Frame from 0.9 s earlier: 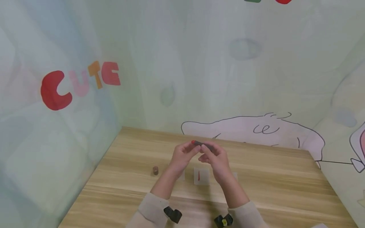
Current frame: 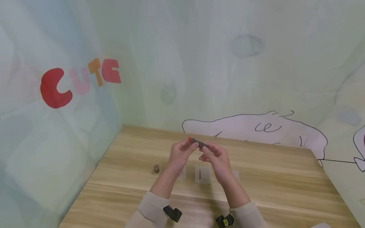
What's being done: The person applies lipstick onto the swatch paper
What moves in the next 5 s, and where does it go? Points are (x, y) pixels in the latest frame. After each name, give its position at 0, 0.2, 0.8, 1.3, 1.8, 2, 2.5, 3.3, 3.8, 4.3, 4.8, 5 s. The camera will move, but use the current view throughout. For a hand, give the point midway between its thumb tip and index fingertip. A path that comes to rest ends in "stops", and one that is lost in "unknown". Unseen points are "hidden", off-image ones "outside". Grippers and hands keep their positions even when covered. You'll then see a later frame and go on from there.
dark lipstick cap: (156, 168) (156, 168) (156, 168) (156, 168) hidden hidden hidden (155, 169) (155, 164) (163, 157) (169, 153) (171, 152)
left hand: (191, 142) (191, 142) (190, 143) (189, 145) (181, 145) (176, 148) (163, 156) (154, 170) (155, 164) (162, 157) (165, 153) (167, 152)

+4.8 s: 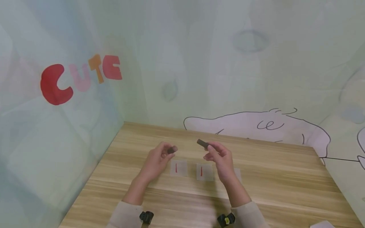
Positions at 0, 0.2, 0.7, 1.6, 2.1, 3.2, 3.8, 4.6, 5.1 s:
red lipstick in dark tube: (205, 145) (205, 145) (205, 148) (200, 150) (200, 152) (201, 153) (198, 161) hidden hidden
dark lipstick cap: (172, 150) (174, 149) (179, 148) (187, 149) (192, 151) (190, 152) (193, 155) (199, 180) (198, 187)
left hand: (167, 150) (169, 149) (176, 148) (184, 149) (187, 151) (187, 153) (189, 155) (195, 182) (195, 189)
right hand: (200, 145) (201, 145) (200, 145) (197, 149) (193, 151) (192, 153) (187, 161) (189, 187) (189, 191)

